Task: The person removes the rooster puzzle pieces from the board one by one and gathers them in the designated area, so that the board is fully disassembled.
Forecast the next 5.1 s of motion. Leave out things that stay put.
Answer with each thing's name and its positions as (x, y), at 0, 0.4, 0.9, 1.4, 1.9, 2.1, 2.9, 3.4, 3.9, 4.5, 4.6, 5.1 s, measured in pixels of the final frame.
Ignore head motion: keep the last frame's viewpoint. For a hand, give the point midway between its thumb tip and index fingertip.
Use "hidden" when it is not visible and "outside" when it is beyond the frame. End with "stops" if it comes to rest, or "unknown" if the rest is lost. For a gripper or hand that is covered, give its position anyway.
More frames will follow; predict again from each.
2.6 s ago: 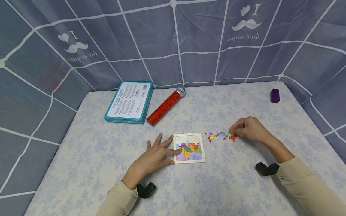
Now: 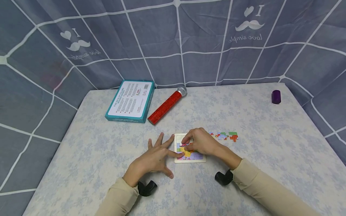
blue-green puzzle piece with rooster tail: (181, 147) (181, 147) (185, 145) (209, 145) (212, 146) stops
right hand: (181, 146) (181, 146) (186, 142) (209, 142) (212, 145) (213, 145) (213, 145) (206, 142) (191, 145) stops

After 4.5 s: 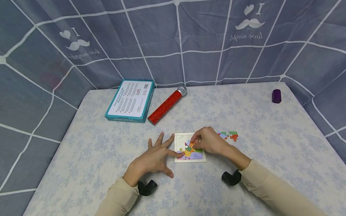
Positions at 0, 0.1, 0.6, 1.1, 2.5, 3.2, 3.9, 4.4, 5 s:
green-yellow puzzle piece with rooster body: (188, 148) (188, 148) (188, 147) (189, 147) (223, 147) stops
right hand: (191, 146) (191, 146) (192, 146) (190, 146) (225, 143) (224, 145) (223, 143) (204, 142) (194, 147)

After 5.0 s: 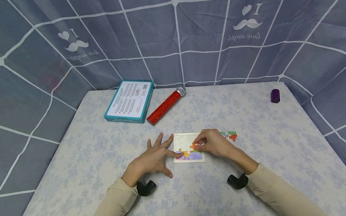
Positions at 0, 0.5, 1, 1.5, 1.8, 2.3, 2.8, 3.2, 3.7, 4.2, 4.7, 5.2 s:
orange puzzle piece: (195, 146) (196, 146) (196, 146) (198, 146) (206, 145) (227, 144) (236, 146) stops
right hand: (193, 147) (194, 147) (195, 147) (197, 146) (205, 146) (225, 142) (233, 145) (233, 145) (233, 147) (235, 147) (223, 142) (189, 151)

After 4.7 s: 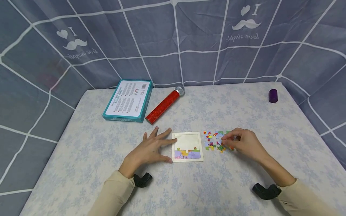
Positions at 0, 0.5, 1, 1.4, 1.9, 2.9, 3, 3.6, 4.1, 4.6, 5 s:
purple-pink corner puzzle piece: (178, 155) (178, 155) (178, 155) (178, 155) (178, 155) (178, 154) (179, 155) (195, 156) (210, 161) stops
right hand: (221, 142) (188, 150) (180, 154) (180, 154) (180, 153) (180, 153) (179, 153) (197, 155) (212, 158) stops

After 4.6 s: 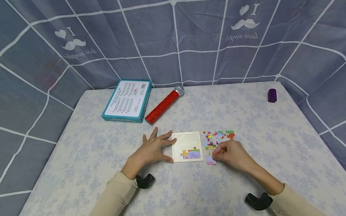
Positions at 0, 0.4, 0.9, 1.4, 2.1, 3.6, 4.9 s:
yellow-purple puzzle piece with rooster legs: (186, 154) (186, 154) (186, 154) (186, 154) (186, 154) (218, 156) (221, 159)
right hand: (212, 158) (212, 158) (204, 153) (190, 154) (190, 154) (222, 154) (220, 153)

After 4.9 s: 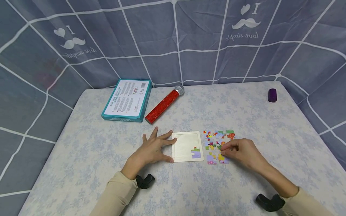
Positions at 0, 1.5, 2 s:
purple-green corner puzzle piece: (196, 154) (197, 154) (212, 155)
right hand: (220, 153) (195, 150) (209, 150)

